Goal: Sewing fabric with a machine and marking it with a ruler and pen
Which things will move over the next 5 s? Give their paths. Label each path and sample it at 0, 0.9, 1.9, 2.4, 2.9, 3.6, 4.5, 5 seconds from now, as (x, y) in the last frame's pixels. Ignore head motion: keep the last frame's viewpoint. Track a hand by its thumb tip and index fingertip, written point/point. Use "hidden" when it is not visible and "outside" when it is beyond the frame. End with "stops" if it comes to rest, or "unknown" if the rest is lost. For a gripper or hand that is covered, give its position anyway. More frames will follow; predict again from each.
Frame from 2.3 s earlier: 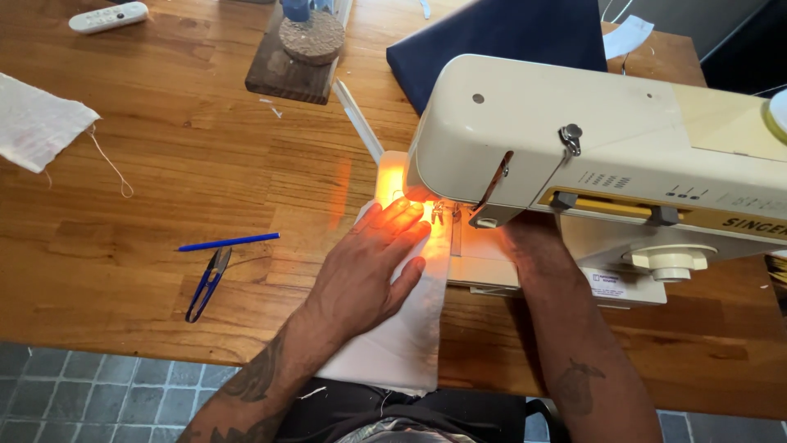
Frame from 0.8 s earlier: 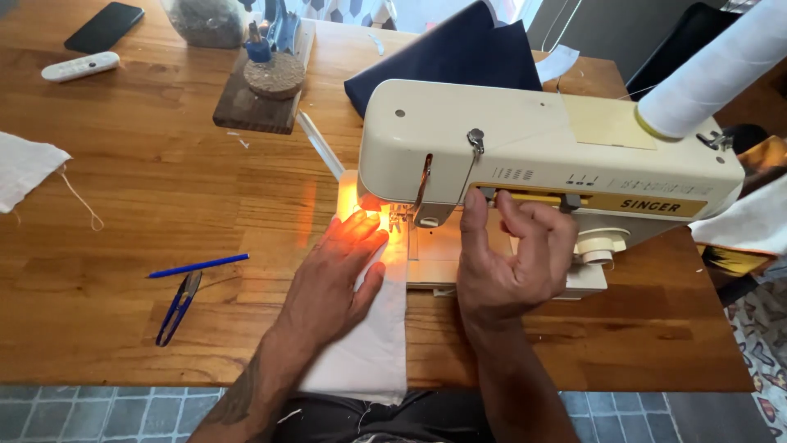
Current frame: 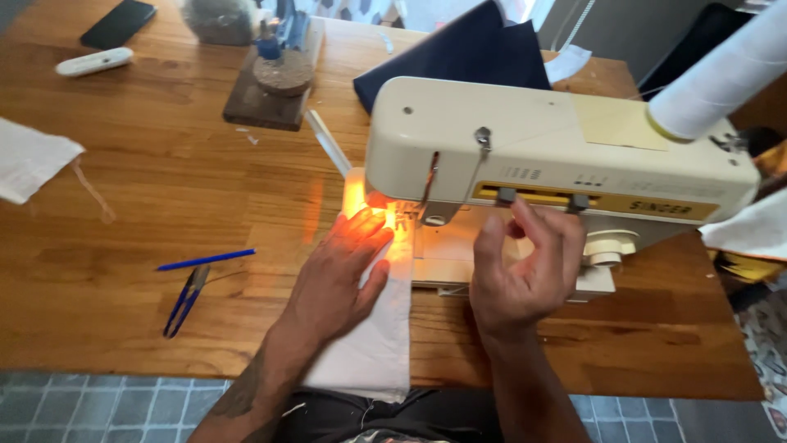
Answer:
white folded fabric piece: (381, 317) (368, 311) (374, 310) (375, 308) (370, 305) (371, 310) (373, 317) (377, 309)
left hand: (389, 261)/(393, 232) (386, 265)/(389, 226) (388, 259)/(390, 220) (389, 250)/(389, 213) (389, 241)/(388, 209) (389, 251)/(382, 210) (390, 264)/(382, 225) (387, 254)/(382, 214)
right hand: (493, 213)/(506, 205) (395, 290)/(396, 256) (402, 275)/(398, 247) (410, 278)/(403, 245) (410, 278)/(402, 250) (414, 278)/(403, 249) (407, 280)/(401, 247) (403, 281)/(403, 250)

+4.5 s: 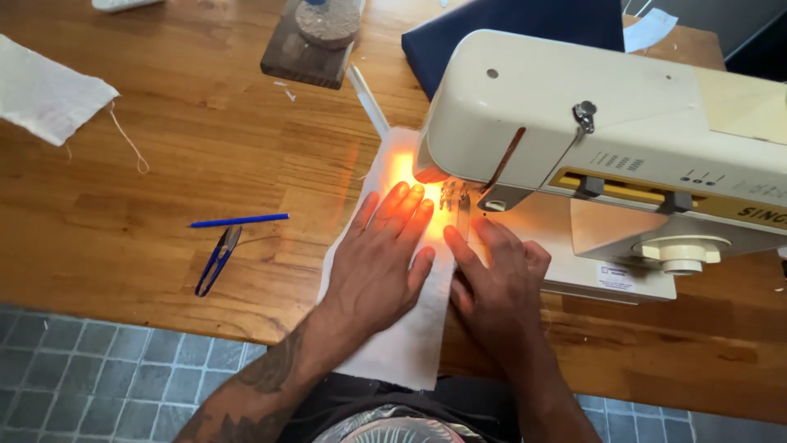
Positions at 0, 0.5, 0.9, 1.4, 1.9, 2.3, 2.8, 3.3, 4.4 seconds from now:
white folded fabric piece: (412, 302) (416, 294) (417, 281) (421, 282) (423, 269) (430, 260) (432, 251) (431, 244) (432, 220)
left hand: (435, 248)/(429, 205) (432, 236)/(431, 192) (433, 225)/(432, 183) (434, 237)/(433, 194) (434, 224)/(434, 184) (433, 226)/(431, 189) (436, 228)/(436, 185) (438, 217)/(434, 185) (435, 216)/(431, 183)

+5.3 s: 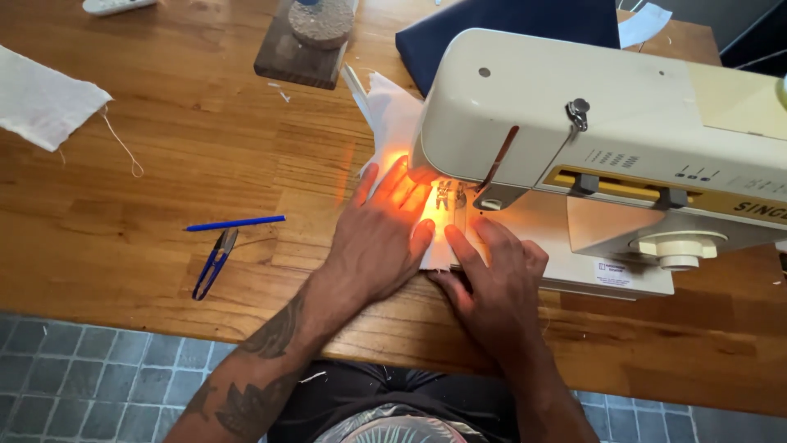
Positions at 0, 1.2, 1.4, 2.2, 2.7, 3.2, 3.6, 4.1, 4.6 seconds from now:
white folded fabric piece: (406, 141) (397, 126) (396, 126) (398, 114) (397, 107) (403, 103) (412, 137) (412, 137) (398, 131)
left hand: (434, 223)/(429, 185) (433, 219)/(428, 183) (434, 218)/(429, 185) (432, 205)/(435, 173) (435, 194)/(431, 145) (429, 185)/(427, 134) (380, 82)/(458, 129) (432, 95)/(458, 69) (433, 187)/(424, 176)
right hand: (429, 273)/(449, 229) (423, 275)/(452, 229) (416, 279)/(453, 226) (419, 280)/(464, 227) (422, 280)/(463, 232) (424, 277)/(462, 235) (443, 273)/(463, 245) (457, 278)/(472, 253) outside

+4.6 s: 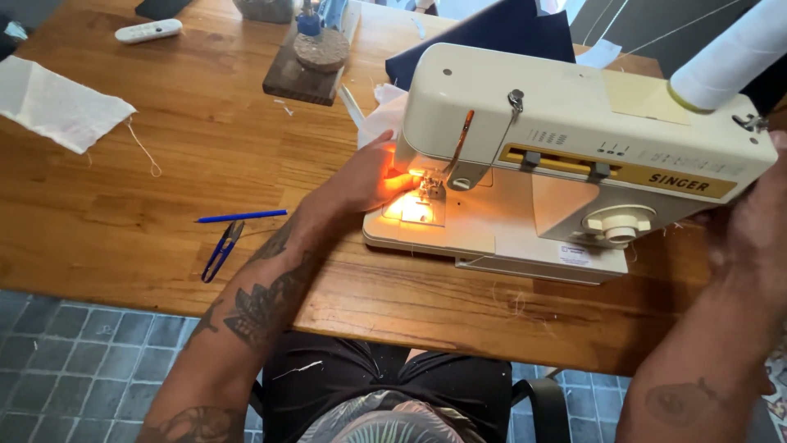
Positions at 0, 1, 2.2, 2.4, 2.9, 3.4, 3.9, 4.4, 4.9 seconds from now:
white folded fabric piece: (384, 121) (370, 128) (354, 133) (353, 133) (353, 135) (351, 135) (357, 137) stops
blue thread snips: (223, 251) (223, 251) (223, 251) (223, 251) (264, 249) (295, 274) (397, 308) (428, 233) (415, 223)
left hand: (416, 182)/(409, 175) (362, 177)/(360, 173) (367, 187)/(372, 194) (369, 194)/(367, 191) (370, 195)/(390, 205) (371, 206)/(394, 201) (381, 214)/(405, 198) (376, 210)/(403, 187) (381, 208)/(405, 188)
right hand: outside (682, 274)/(687, 270) (342, 302)/(334, 293) (300, 282)/(293, 247) (258, 284)/(252, 283) (300, 310)/(306, 303) (400, 276)/(386, 277) (418, 240)/(421, 252) (400, 226)/(423, 224)

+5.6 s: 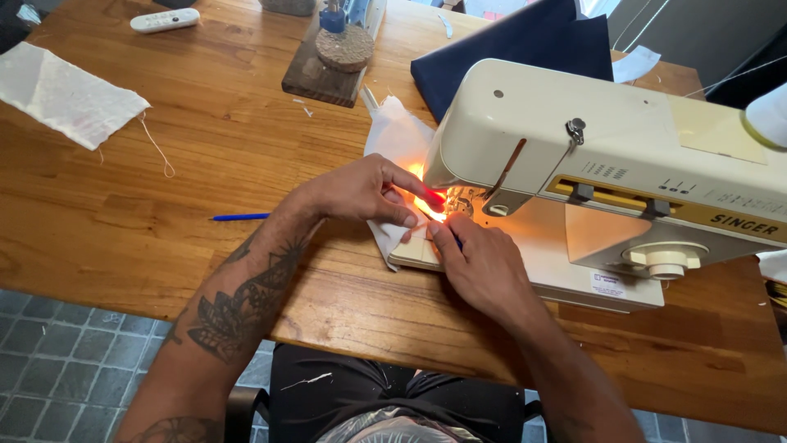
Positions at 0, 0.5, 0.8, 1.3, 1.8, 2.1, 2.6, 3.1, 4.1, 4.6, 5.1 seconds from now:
white folded fabric piece: (396, 145) (391, 145) (388, 141) (381, 142) (361, 155) (361, 155) (373, 143) (376, 155) (360, 173) (355, 180) (401, 343)
blue thread snips: (450, 231) (450, 264) (433, 310) (428, 316) (429, 319) (429, 318) (430, 318) (430, 317) (422, 320) (418, 318) (433, 382)
left hand: (415, 224)/(438, 199) (406, 204)/(408, 203) (398, 198)/(407, 189) (394, 196)/(402, 184) (432, 199)/(433, 182) (422, 217)/(431, 179) (397, 185)/(394, 187) (382, 177)/(378, 183) (351, 151)/(350, 149) (357, 150)/(350, 149) (439, 323)/(426, 307)
right hand: (433, 221)/(450, 252) (438, 264)/(452, 276) (421, 314)/(434, 322) (417, 323)/(429, 323) (416, 325)/(429, 322) (415, 323)/(431, 324) (416, 322)/(430, 322) (416, 322)/(428, 320) (409, 326)/(419, 319) (407, 322)/(413, 303) (369, 362)/(457, 281)

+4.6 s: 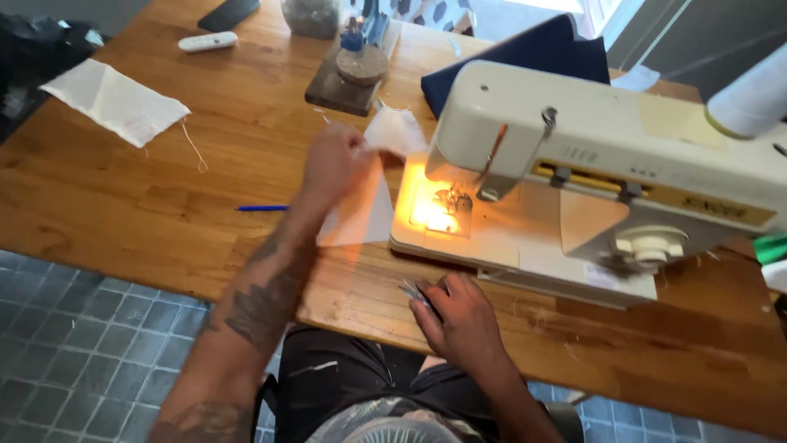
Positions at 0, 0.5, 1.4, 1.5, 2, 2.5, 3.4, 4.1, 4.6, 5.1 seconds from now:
white folded fabric piece: (369, 178) (401, 286) (433, 348) (430, 352) (424, 323) (422, 315) stops
blue thread snips: (422, 298) (427, 318) hidden hidden hidden hidden hidden hidden hidden hidden
left hand: (372, 150)/(366, 150) (433, 267)/(422, 251) (342, 287)/(342, 278) (343, 285)/(339, 274) (345, 260)/(342, 256) (385, 293)/(383, 287) (329, 278)/(334, 276) (374, 320)/(351, 258) (355, 275)/(347, 234) (404, 149)/(412, 159)
right hand: (412, 302)/(418, 286) (373, 309)/(451, 238) (507, 340)/(499, 337) (512, 343)/(511, 350) (530, 308)/(547, 297) (459, 325)/(461, 308) (459, 324)/(460, 310) (452, 364)/(480, 302) (537, 319)/(547, 299) (530, 313)/(541, 301)

